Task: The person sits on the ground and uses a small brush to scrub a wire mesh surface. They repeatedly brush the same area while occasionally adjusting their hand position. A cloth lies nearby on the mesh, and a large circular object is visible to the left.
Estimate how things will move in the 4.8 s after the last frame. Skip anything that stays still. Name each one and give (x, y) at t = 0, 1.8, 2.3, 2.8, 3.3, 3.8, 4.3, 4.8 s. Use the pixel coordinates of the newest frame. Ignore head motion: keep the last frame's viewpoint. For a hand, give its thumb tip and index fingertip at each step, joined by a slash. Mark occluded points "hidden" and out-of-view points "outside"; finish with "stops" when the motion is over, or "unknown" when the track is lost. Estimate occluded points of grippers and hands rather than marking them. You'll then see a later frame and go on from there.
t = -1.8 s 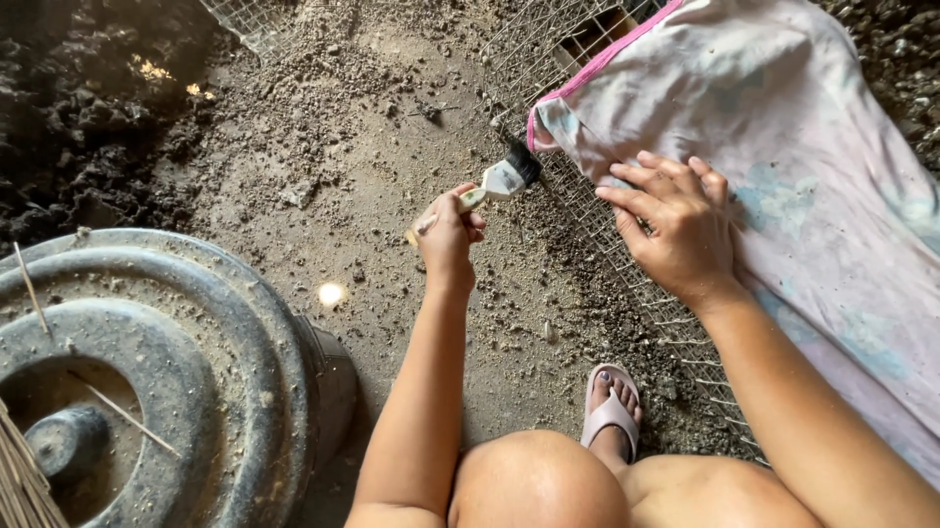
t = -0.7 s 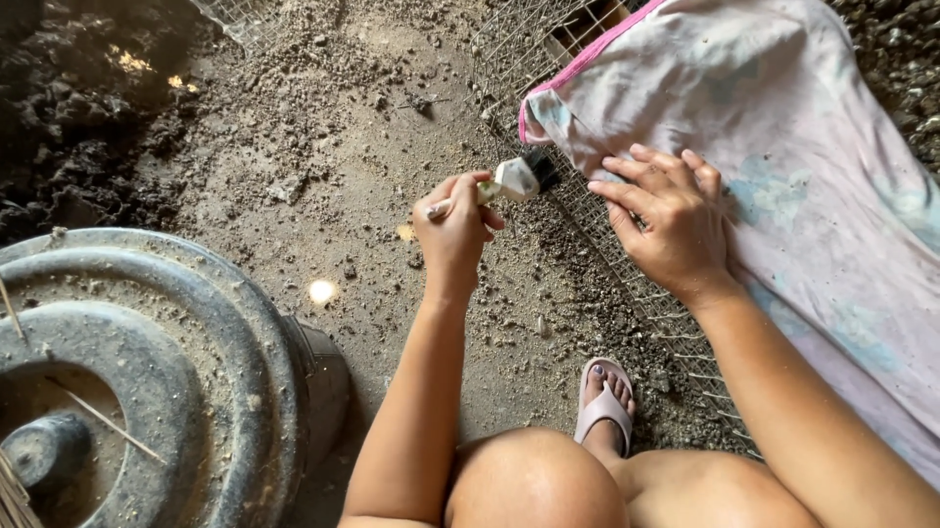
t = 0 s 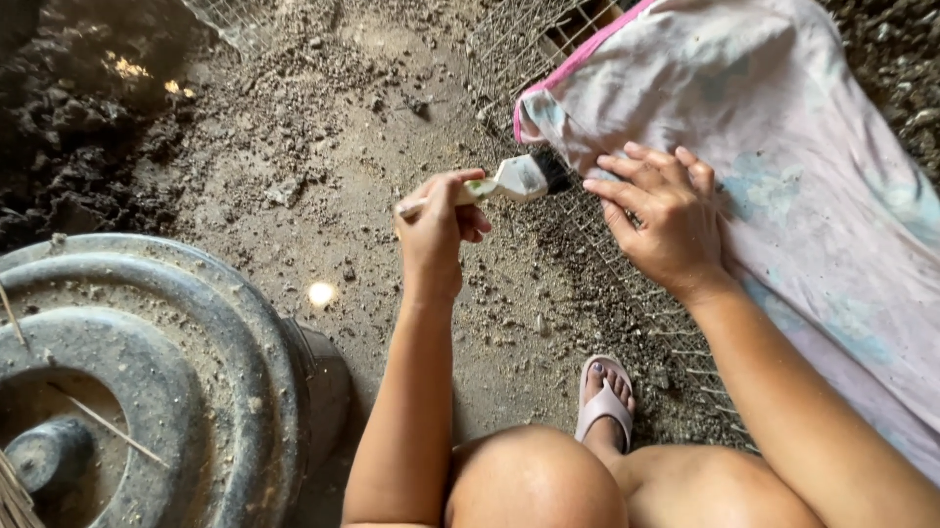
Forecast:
small white paintbrush with black bristles: (496, 183) (444, 187) (443, 186) (488, 203) (445, 196) (466, 196) (526, 232) (490, 206)
left hand: (457, 189)/(475, 186) (412, 205)/(428, 219) (413, 203)/(429, 216) (460, 217)/(466, 223) (421, 220)/(430, 231) (448, 216)/(452, 224) (503, 227)/(502, 239) (463, 232)/(466, 228)

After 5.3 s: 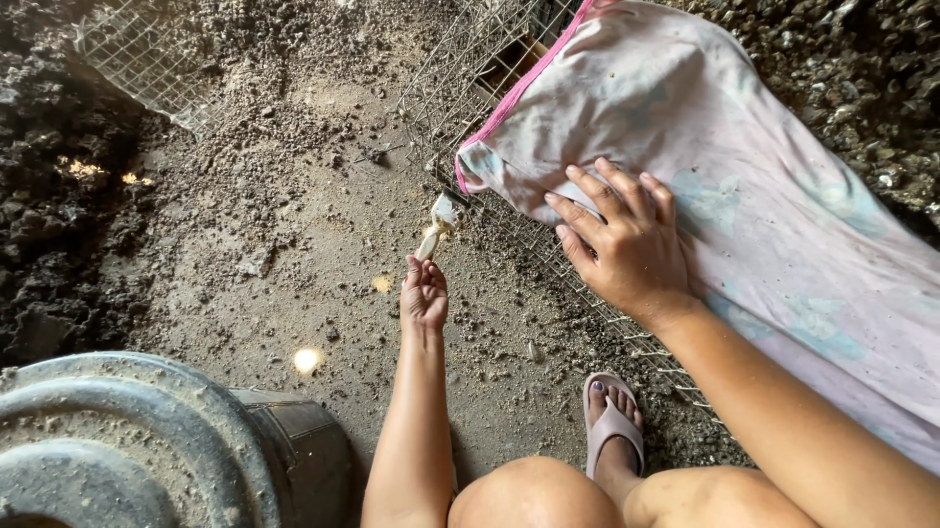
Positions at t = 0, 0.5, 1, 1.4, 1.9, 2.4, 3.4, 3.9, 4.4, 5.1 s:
small white paintbrush with black bristles: (436, 230) (440, 226) (469, 240) (488, 253) (520, 276) (428, 246) (499, 288) (480, 268) (457, 248) (433, 234)
left hand: (411, 258)/(420, 258) (414, 251)/(423, 254) (447, 249)/(452, 251) (465, 259)/(468, 262) (483, 270)/(479, 274) (407, 268)/(409, 266) (461, 266)/(457, 271) (435, 254)/(434, 258) (410, 249)/(414, 254) (436, 237)/(431, 236)

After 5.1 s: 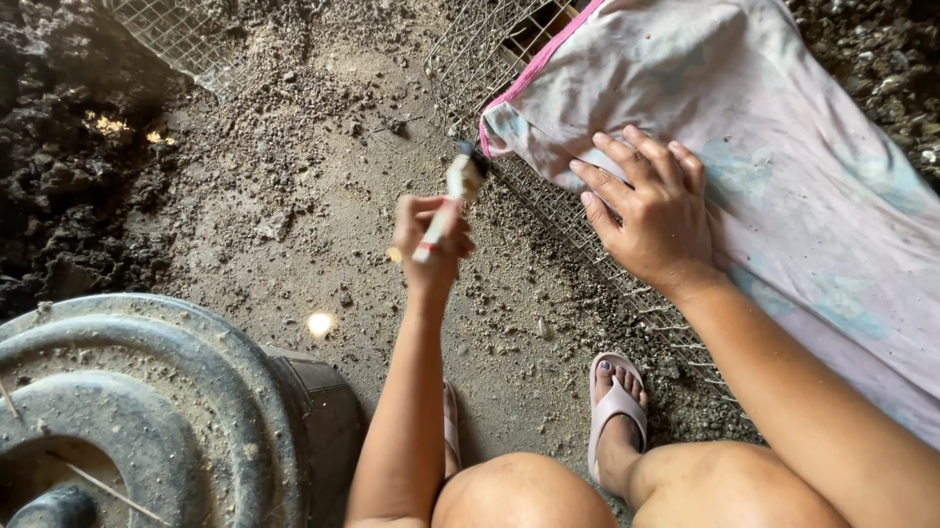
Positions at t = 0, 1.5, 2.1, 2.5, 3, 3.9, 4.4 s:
small white paintbrush with black bristles: (454, 202) (439, 190) (425, 189) (419, 190) (471, 227) (465, 237) (462, 234)
left hand: (456, 205)/(451, 204) (420, 186)/(431, 195) (401, 191)/(407, 199) (394, 192)/(398, 203) (452, 235)/(457, 227) (442, 242)/(451, 231) (439, 238)/(447, 227)

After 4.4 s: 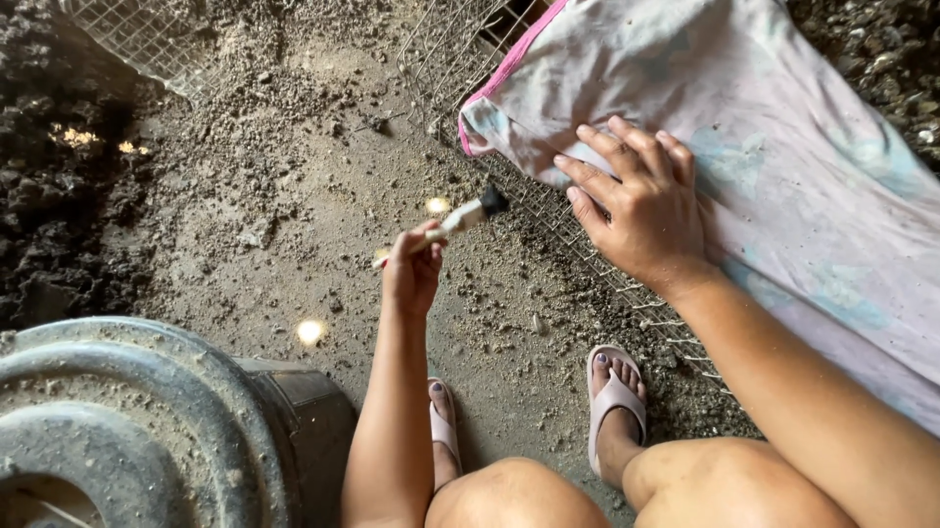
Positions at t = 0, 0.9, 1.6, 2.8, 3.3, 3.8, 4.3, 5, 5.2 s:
small white paintbrush with black bristles: (445, 229) (416, 202) (422, 193) (480, 202) (503, 229) (526, 255) (506, 241) (426, 218) (534, 290)
left hand: (422, 235)/(430, 222) (387, 215)/(406, 221) (406, 212)/(416, 218) (473, 196)/(479, 205) (479, 180)/(480, 195) (504, 245)/(502, 254) (494, 238)/(498, 243) (410, 234)/(410, 251) (509, 267)/(508, 283)
right hand: (572, 188)/(561, 163) (568, 188)/(555, 162) (568, 184)/(556, 157) (565, 185)/(557, 153) (628, 165)/(612, 118) (611, 167)/(599, 126) (610, 168)/(598, 132) (604, 172)/(587, 142) (602, 171)/(586, 140)

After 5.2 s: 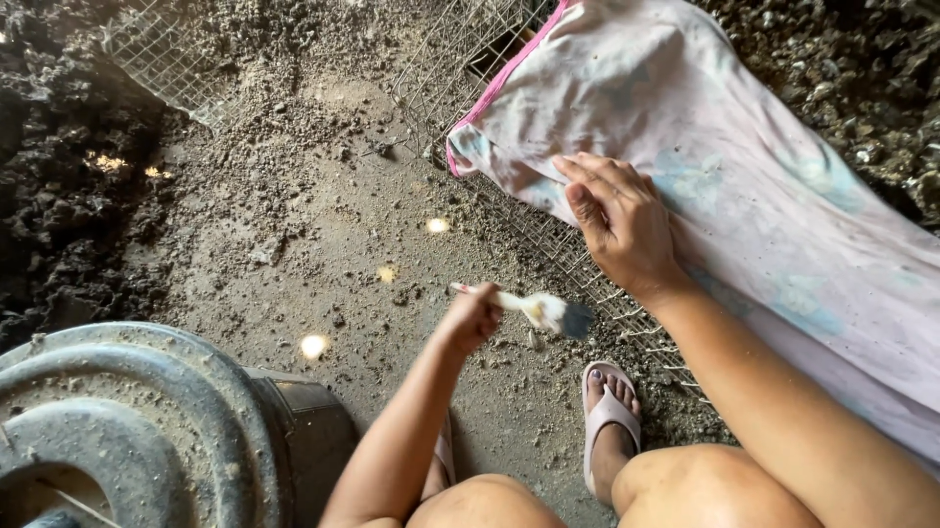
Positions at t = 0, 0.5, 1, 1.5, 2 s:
small white paintbrush with black bristles: (523, 305) (453, 244) (398, 221) (450, 236) (451, 247)
left hand: (498, 284)/(498, 298) (426, 251)/(426, 264) (371, 235)/(380, 240) (426, 241)/(440, 252) (417, 240)/(431, 249)

